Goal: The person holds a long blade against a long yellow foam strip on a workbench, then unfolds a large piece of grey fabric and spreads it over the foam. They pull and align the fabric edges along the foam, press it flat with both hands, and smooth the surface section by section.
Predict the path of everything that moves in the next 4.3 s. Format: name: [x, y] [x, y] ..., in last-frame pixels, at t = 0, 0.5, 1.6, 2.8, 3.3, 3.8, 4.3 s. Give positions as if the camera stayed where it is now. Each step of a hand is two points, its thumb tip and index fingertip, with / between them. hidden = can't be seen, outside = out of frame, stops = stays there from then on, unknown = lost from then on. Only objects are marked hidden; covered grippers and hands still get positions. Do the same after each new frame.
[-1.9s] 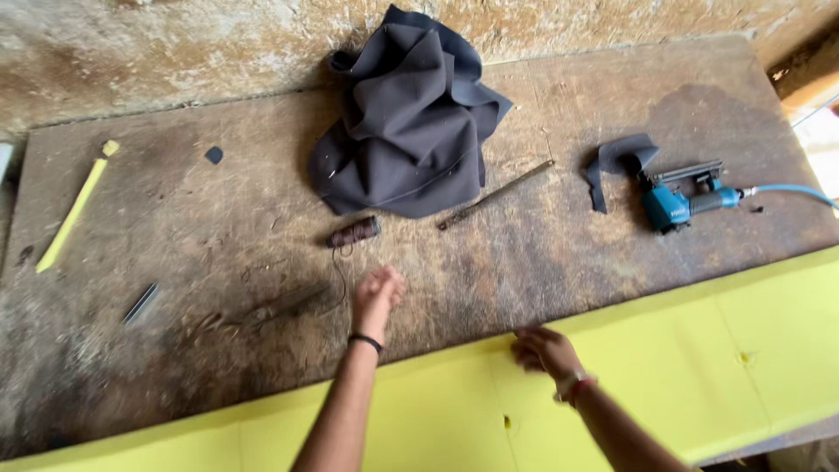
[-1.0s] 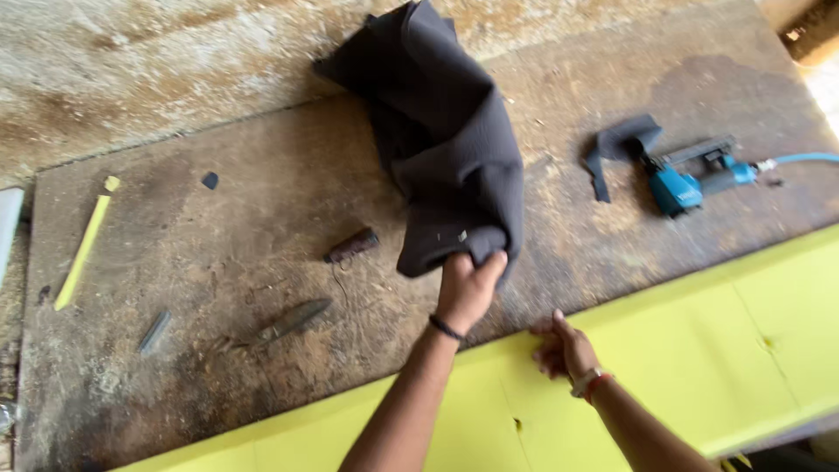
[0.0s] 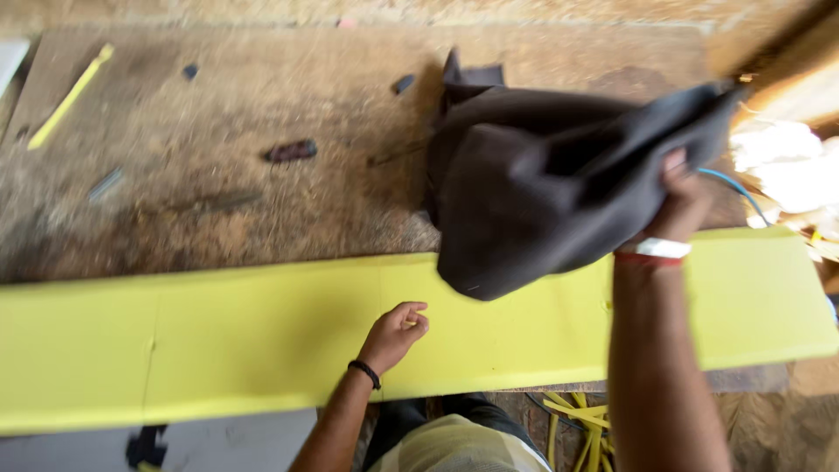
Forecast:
large grey fabric: [557, 177] [632, 249] [576, 268] [572, 135] [507, 271] [499, 284] [469, 301]
left hand: [427, 326]/[426, 309] [384, 294]/[398, 291] [486, 302]/[506, 268] [300, 162]/[289, 160] [267, 414]/[255, 413] [326, 382]/[293, 394] [108, 406]/[74, 416]
right hand: [676, 152]/[657, 128] [521, 262]/[525, 229] [620, 333]/[611, 333] [834, 140]/[835, 140] [645, 329]/[656, 328] [677, 309]/[688, 315] [662, 328]/[659, 325]

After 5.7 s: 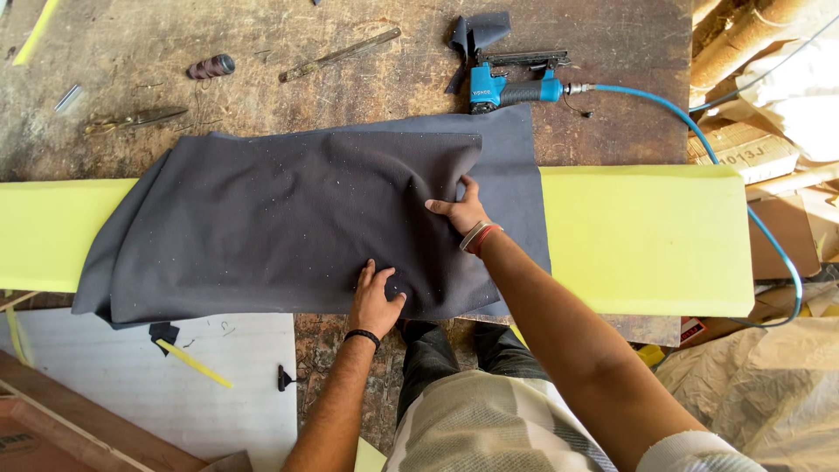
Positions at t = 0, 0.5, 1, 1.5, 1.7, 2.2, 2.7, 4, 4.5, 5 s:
large grey fabric: [328, 220] [324, 223] [310, 228] [335, 224] [339, 225] [329, 228] [327, 228] [292, 212] [287, 194] [300, 46]
left hand: [402, 294]/[391, 268] [424, 309]/[413, 272] [423, 305]/[409, 264] [388, 290]/[399, 279] [376, 297]/[387, 290] [391, 315]/[399, 306] [396, 311]/[402, 304] [220, 302]/[236, 300] [179, 268]/[184, 270] [19, 141]/[19, 148]
right hand: [425, 205]/[454, 172] [518, 197]/[549, 164] [482, 202]/[461, 179] [543, 241]/[569, 208] [539, 259]/[561, 225] [537, 291]/[562, 272] [538, 279]/[550, 279] [537, 165]/[537, 167] [569, 124]/[574, 128] [682, 3]/[697, 8]

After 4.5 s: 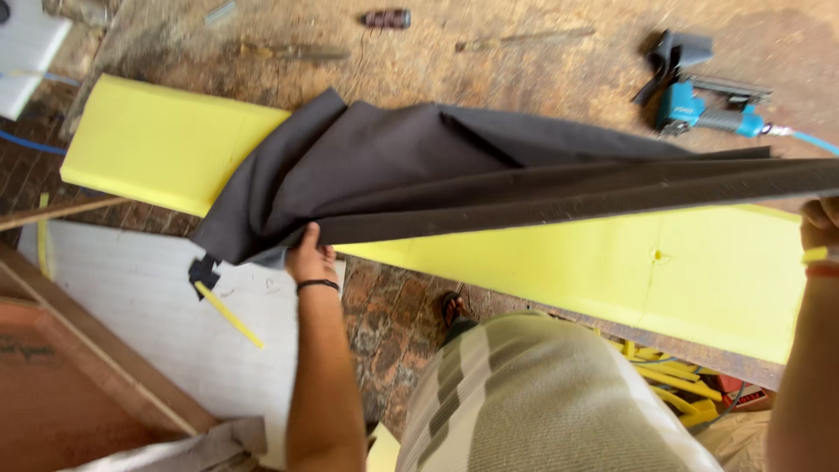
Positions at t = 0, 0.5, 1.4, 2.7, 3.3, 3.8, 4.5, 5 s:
large grey fabric: [459, 170] [632, 25] [555, 188] [531, 189] [598, 35] [623, 236] [533, 217] [541, 222]
left hand: [310, 220]/[308, 223] [294, 51]/[278, 58] [454, 255]/[444, 257] [300, 183]/[302, 191] outside [399, 279]/[396, 279] [393, 282]/[395, 285] [402, 249]/[387, 249]
right hand: [801, 167]/[800, 173] outside [753, 242]/[771, 216] [692, 318]/[700, 314] unknown

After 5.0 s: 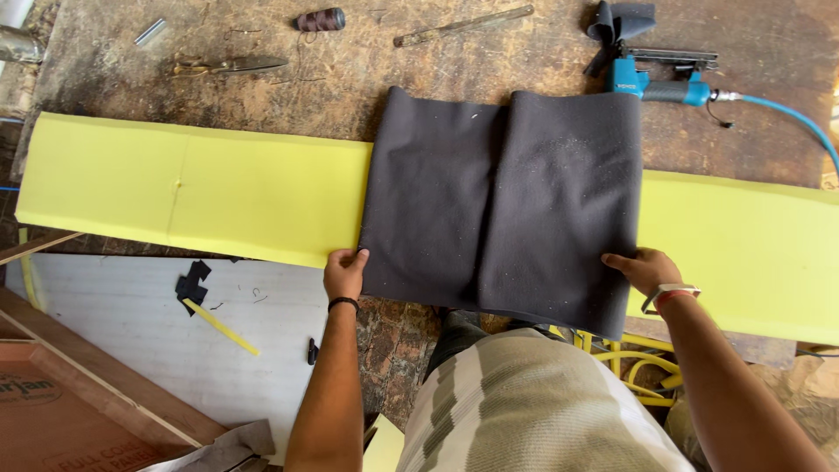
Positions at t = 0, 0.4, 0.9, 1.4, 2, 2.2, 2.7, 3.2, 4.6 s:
large grey fabric: [501, 207] [512, 206] [505, 223] [511, 222] [512, 224] [499, 211] [484, 226] [477, 215] [489, 219]
left hand: [367, 250]/[353, 251] [359, 206]/[351, 209] [362, 257]/[361, 250] [370, 262]/[361, 257] [369, 269]/[361, 265] [367, 267]/[354, 262] [369, 263]/[362, 267] [378, 270]/[372, 275] [407, 215]/[398, 201]
right hand: [607, 259]/[622, 267] [632, 229]/[645, 211] [622, 267]/[638, 251] [618, 281]/[636, 272] [616, 299]/[650, 289] [605, 212]/[628, 196] [428, 163]/[381, 132] [408, 125]/[405, 122] [418, 126]/[418, 117]

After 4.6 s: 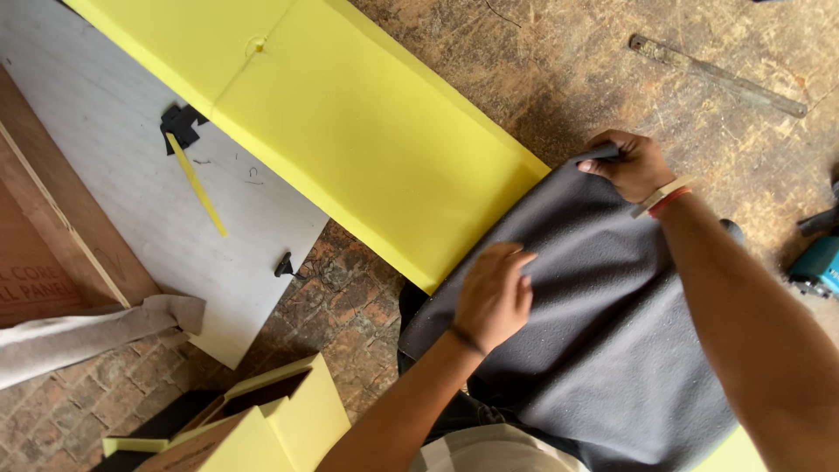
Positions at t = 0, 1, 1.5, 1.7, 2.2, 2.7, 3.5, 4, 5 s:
large grey fabric: [590, 321] [612, 316] [612, 313] [606, 312] [606, 304] [604, 306] [601, 299] [604, 312] [610, 323]
left hand: [520, 278]/[520, 257] [554, 246]/[531, 202] [547, 247]/[528, 200] [529, 276]/[506, 229] [506, 289]/[488, 244] [479, 309]/[454, 267] [420, 289]/[428, 282] [419, 288]/[426, 285] [470, 241]/[455, 189]
right hand: [581, 168]/[585, 154] [545, 215]/[528, 189] [534, 205]/[526, 186] [522, 224]/[504, 206] [500, 249]/[488, 226] [473, 279]/[457, 252] [455, 322]/[435, 280] [504, 209]/[502, 201] [524, 221]/[525, 207]

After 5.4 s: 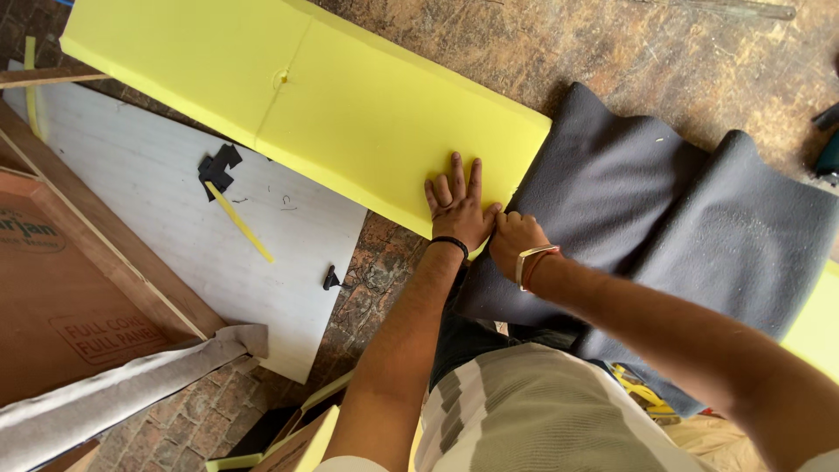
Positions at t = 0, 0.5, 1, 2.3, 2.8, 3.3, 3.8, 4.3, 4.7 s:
large grey fabric: [649, 236] [655, 244] [652, 253] [693, 310] [678, 307] [685, 312] [728, 327] [766, 334] [692, 308]
left hand: [496, 206]/[475, 159] [487, 217]/[477, 170] [485, 224]/[475, 175] [536, 261]/[540, 245] [656, 347]/[661, 327] [744, 400]/[758, 379] [698, 331]/[706, 332] [587, 274]/[575, 258] [410, 188]/[403, 156]
right hand: [505, 247]/[508, 229] [487, 273]/[482, 271] [558, 107]/[586, 88] outside [750, 367]/[780, 352] [783, 374]/[768, 365] outside [705, 325]/[751, 314] [624, 257]/[700, 266]

